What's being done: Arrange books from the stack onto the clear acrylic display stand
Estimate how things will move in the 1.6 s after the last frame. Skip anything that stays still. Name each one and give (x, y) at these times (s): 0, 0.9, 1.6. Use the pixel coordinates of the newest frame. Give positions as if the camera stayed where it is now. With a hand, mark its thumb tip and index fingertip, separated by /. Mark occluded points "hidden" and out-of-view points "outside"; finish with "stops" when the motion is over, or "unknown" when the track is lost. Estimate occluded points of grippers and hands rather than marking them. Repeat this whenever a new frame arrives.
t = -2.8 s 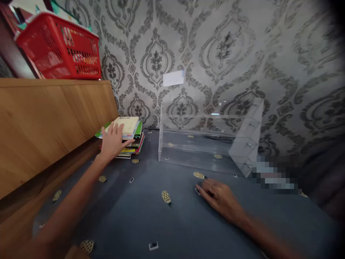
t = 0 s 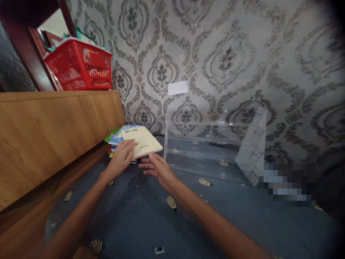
cream and green illustrated book: (140, 141) (140, 149) (149, 193)
left hand: (132, 150)/(138, 145) (134, 169)/(143, 153) (147, 215)/(152, 197)
right hand: (147, 153)/(146, 157) (233, 237)/(218, 233) (240, 245)/(224, 242)

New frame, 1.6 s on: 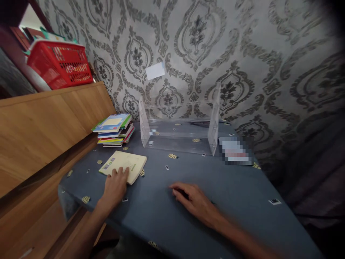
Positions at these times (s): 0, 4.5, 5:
cream and green illustrated book: (123, 165) (133, 176) (133, 176)
stack of colorful books: (115, 130) (117, 126) (123, 120)
left hand: (119, 179)/(127, 168) (109, 132)/(108, 132) (116, 124)/(115, 124)

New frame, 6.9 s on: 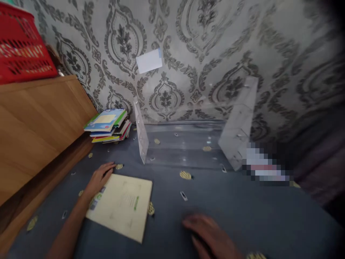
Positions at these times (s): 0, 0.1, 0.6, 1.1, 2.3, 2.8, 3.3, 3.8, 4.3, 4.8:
cream and green illustrated book: (122, 204) (121, 195) (122, 195) (149, 216) (229, 241) (232, 250) (242, 253) (242, 253) (242, 253) (245, 254)
left hand: (115, 169)/(115, 166) (112, 167)/(112, 164) (111, 182)/(112, 178) (134, 193)/(139, 182) (188, 201)/(200, 198) (196, 208)/(206, 199) (197, 211)/(204, 198) (225, 253)/(223, 216) outside outside

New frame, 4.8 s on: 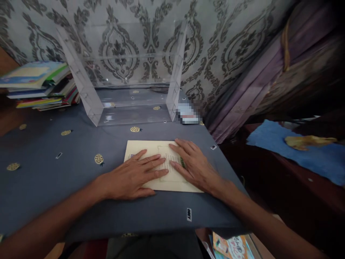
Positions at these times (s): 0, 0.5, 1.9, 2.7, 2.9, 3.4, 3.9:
left hand: (155, 193)/(170, 173) (134, 152)/(148, 150) (140, 140)/(143, 136) (130, 202)/(143, 197) (135, 206)/(152, 200) (186, 226)/(190, 205) (162, 146)/(165, 138)
right hand: (172, 160)/(169, 146) (187, 178)/(180, 175) (170, 140)/(162, 134) (170, 140)/(162, 134) (170, 140)/(162, 134) (172, 139)/(164, 134) (178, 133)/(171, 130)

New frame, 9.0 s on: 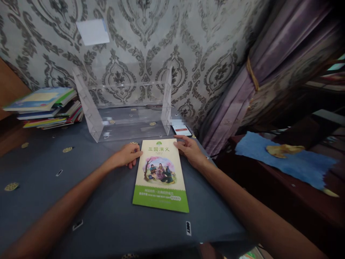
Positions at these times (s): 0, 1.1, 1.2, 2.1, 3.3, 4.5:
left hand: (144, 153)/(139, 155) (132, 147)/(138, 136) (132, 147)/(138, 136) (158, 152)/(163, 145) (167, 198)/(190, 208) (141, 169)/(147, 161)

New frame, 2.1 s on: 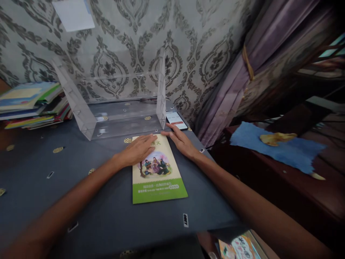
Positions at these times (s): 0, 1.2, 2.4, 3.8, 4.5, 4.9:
cream and green illustrated book: (156, 165) (156, 165) (156, 165) (153, 168) (148, 173) (145, 175)
left hand: (154, 148)/(158, 140) (164, 194)/(187, 201) (137, 166)/(143, 157) (132, 147)/(134, 140) (128, 148)/(126, 139) (134, 155)/(136, 145)
right hand: (167, 132)/(163, 124) (165, 136)/(161, 128) (168, 136)/(163, 134) (158, 140)/(155, 137) (156, 147)/(160, 147) (157, 150)/(161, 148)

